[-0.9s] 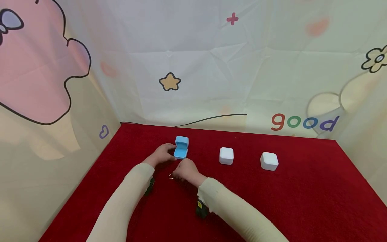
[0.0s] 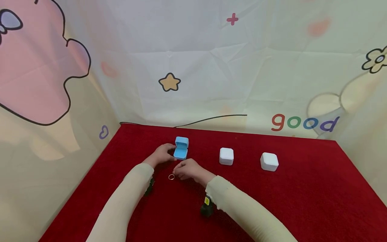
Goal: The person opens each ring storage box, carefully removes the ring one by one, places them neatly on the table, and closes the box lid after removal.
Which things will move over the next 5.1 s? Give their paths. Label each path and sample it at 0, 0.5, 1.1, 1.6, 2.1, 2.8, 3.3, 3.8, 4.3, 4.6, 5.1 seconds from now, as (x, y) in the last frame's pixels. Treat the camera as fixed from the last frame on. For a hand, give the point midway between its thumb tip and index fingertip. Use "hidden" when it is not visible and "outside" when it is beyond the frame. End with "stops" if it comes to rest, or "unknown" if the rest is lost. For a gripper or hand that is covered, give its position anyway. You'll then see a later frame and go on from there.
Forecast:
right hand: (177, 169) (181, 159) (187, 147) (189, 139) (190, 135) (189, 135) (191, 137) (189, 137) (188, 139) stops

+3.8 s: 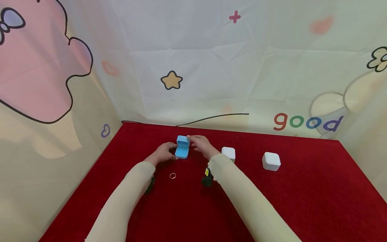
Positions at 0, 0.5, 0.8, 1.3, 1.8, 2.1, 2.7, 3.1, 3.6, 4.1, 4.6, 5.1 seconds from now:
right hand: (191, 136) (189, 138) (189, 138) (189, 139) (189, 140) (189, 140) (189, 141) (189, 141) (189, 142) stops

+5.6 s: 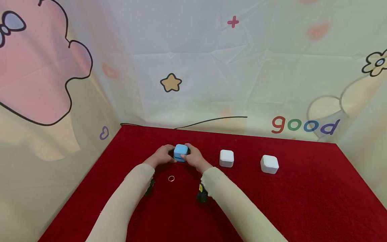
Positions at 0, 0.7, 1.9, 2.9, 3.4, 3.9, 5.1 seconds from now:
left hand: (180, 152) (180, 152) (180, 152) (180, 151) (178, 150) (173, 148) (166, 147)
right hand: (186, 148) (185, 148) (185, 149) (186, 148) (189, 148) (193, 150) (212, 152)

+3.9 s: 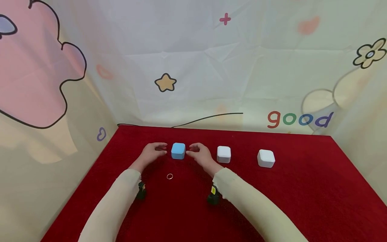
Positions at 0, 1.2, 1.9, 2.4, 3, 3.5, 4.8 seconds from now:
left hand: (170, 147) (163, 146) (171, 148) (188, 146) (209, 146) (215, 147) (220, 151)
right hand: (190, 148) (209, 150) (221, 149) (229, 146) (233, 146) (231, 148) (226, 148)

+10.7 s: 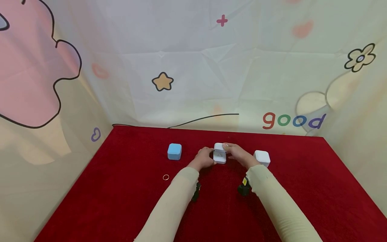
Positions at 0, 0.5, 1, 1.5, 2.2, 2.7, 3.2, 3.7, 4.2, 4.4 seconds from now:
right hand: (223, 143) (223, 143) (222, 143) (222, 143) (223, 142) (223, 142) (226, 141) (229, 143) (226, 149) (225, 151)

